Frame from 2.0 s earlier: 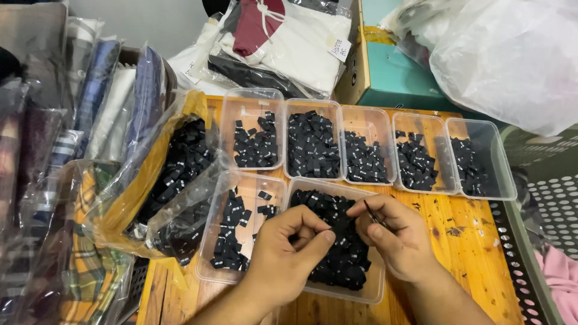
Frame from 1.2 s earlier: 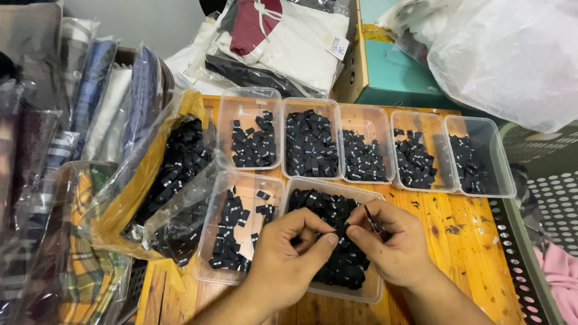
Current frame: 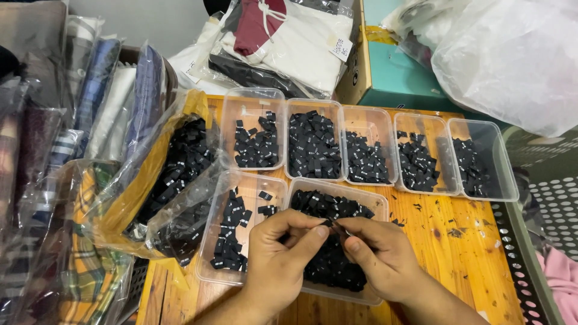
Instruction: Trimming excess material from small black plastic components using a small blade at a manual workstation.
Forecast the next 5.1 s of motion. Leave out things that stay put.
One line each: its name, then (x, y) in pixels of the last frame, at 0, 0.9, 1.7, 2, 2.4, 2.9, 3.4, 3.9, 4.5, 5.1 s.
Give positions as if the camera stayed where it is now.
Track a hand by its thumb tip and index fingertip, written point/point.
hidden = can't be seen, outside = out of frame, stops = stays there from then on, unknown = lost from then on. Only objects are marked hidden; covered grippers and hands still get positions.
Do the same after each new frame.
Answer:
left hand: (324, 230)/(322, 228) (326, 232)/(323, 232) (327, 233)/(326, 233) (327, 234)/(321, 234) (329, 234)/(326, 230) (330, 234)/(327, 232) (330, 235)/(329, 234) (331, 237)/(328, 235) (331, 239)/(329, 239) (332, 237)/(329, 240)

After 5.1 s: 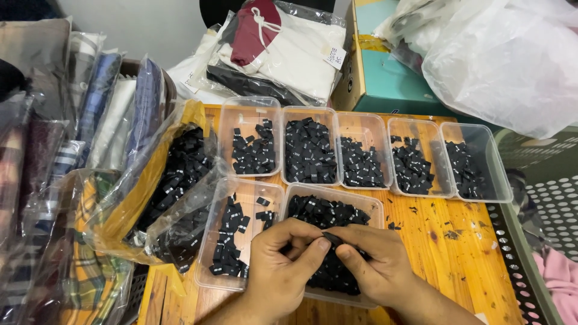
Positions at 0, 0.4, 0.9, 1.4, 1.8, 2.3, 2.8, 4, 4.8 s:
black thread snips: (339, 242) (351, 230) (353, 218) (357, 216) (353, 256) (349, 264) (371, 207) (383, 209) (372, 219)
handful of small black labels: (324, 235) (324, 232) (287, 245) (289, 244) (299, 250) (308, 256) (301, 250) (283, 239) hidden
left hand: (326, 240)/(323, 242) (321, 236)/(319, 240) (283, 223)/(292, 228) (272, 210)/(316, 211) (295, 215)/(329, 217) (305, 221)/(340, 219) (293, 223)/(324, 225) (282, 213)/(299, 213) (274, 130)/(271, 140)
right hand: (340, 250)/(324, 236) (353, 237)/(335, 218) (359, 228)/(339, 213) (364, 226)/(341, 213) (338, 257)/(328, 229) (332, 256)/(315, 243) (345, 209)/(346, 198) (365, 201)/(363, 192) (356, 215)/(353, 205)

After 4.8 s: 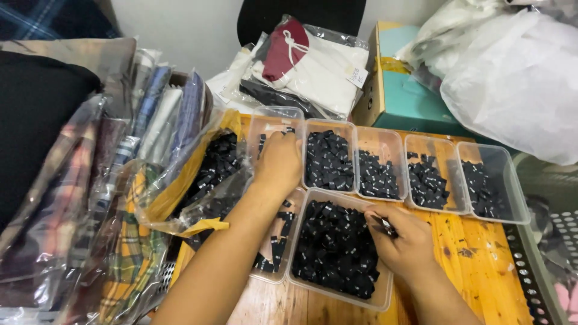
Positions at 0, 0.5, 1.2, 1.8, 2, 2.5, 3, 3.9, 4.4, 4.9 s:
black thread snips: (385, 224) (396, 218) (391, 211) (396, 209) (397, 209) (395, 211) (394, 212) (394, 212) (395, 212) (403, 227)
left hand: (299, 138)/(295, 148) (316, 158)/(303, 133) (312, 245)/(328, 248) (331, 248)/(331, 254) (323, 245)/(329, 249) (339, 256)/(339, 261) (359, 292)/(355, 269) (356, 263)/(362, 262) (357, 261)/(361, 261) (363, 230)/(368, 223)
right hand: (370, 220)/(367, 210) (380, 213)/(375, 203) (377, 210)/(376, 198) (383, 204)/(382, 197) (383, 203)/(382, 198) (382, 207)/(381, 200) (382, 210)/(381, 198) (380, 208)/(381, 198) (381, 208)/(381, 199) (384, 224)/(377, 215)

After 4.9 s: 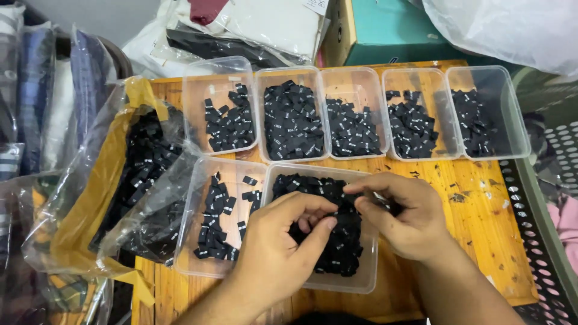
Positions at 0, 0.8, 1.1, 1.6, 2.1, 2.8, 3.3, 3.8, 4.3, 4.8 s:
black thread snips: (383, 202) (378, 205) (381, 201) (382, 208) (397, 204) (374, 212) (346, 207) (338, 215) (334, 215) (333, 216)
small black label: (339, 211) (336, 206) (338, 206) (341, 212) (354, 218) (338, 216) (312, 200) (306, 204) stops
left hand: (330, 220)/(336, 210) (326, 213)/(328, 202) (323, 214)/(328, 206) (323, 215)/(329, 210) (313, 214)/(323, 223) (336, 222)/(336, 212) (306, 204)/(309, 200) (301, 208)/(303, 205) stops
right hand: (360, 201)/(350, 191) (347, 210)/(350, 207) (352, 204)/(354, 204) (353, 212)/(357, 213) (375, 214)/(376, 214) (347, 216)/(349, 214) (353, 217)/(331, 201) (343, 225)/(331, 210) (339, 229)/(324, 209) (335, 231)/(321, 207)

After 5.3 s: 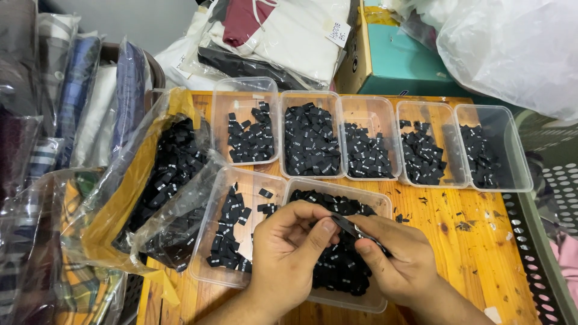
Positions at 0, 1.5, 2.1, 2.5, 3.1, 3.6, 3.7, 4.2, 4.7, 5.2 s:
black thread snips: (355, 231) (355, 234) (356, 234) (374, 218) (383, 226) (399, 202) (401, 201) (390, 208) (387, 226) (385, 233)
small black label: (332, 218) (334, 220) (335, 221) (339, 216) (358, 234) (371, 222) (373, 220) (366, 229) (353, 244) (355, 241)
left hand: (331, 223)/(331, 219) (334, 227)/(334, 225) (334, 227)/(334, 227) (336, 226)/(340, 213) (353, 244)/(353, 225) (349, 242)/(347, 225) (361, 247)/(366, 239) (355, 245)/(361, 231) (340, 247)/(344, 247) (348, 252)/(352, 245)
right hand: (361, 243)/(342, 221) (360, 247)/(344, 222) (360, 247)/(346, 224) (378, 230)/(363, 206) (369, 234)/(363, 222) (385, 219)/(382, 223) (387, 218)/(380, 219) (378, 226)/(366, 215) (370, 237)/(363, 228) (362, 239)/(363, 235)

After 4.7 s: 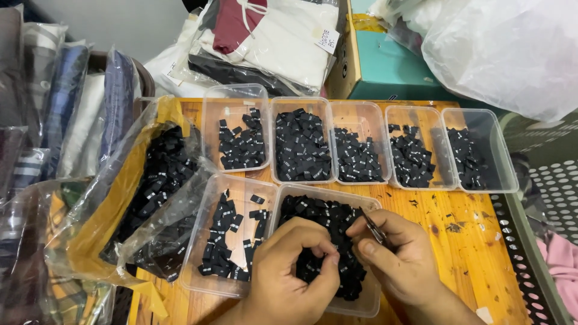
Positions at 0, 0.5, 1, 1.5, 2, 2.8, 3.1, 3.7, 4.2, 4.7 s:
black thread snips: (377, 230) (375, 237) (366, 228) (347, 238) (347, 240) (346, 240) (346, 240) (348, 240) (348, 240) (353, 236)
small black label: (341, 249) (345, 247) (334, 232) (323, 229) (321, 228) (322, 229) (321, 229) (324, 231) stops
left hand: (330, 252)/(333, 253) (337, 258)/(341, 250) (327, 238)/(333, 233) (317, 233)/(321, 231) (317, 232)/(321, 232) (318, 233)/(321, 233) (319, 234)/(320, 232) (324, 237)/(325, 237) (327, 239)/(326, 239) (328, 238)/(331, 235)
right hand: (360, 242)/(354, 233) (352, 243)/(354, 239) (378, 237)/(347, 229) (355, 248)/(341, 237) (353, 250)/(340, 236) (351, 250)/(339, 236) (353, 250)/(340, 238) (354, 249)/(340, 237) (352, 251)/(339, 237) (362, 247)/(348, 233)

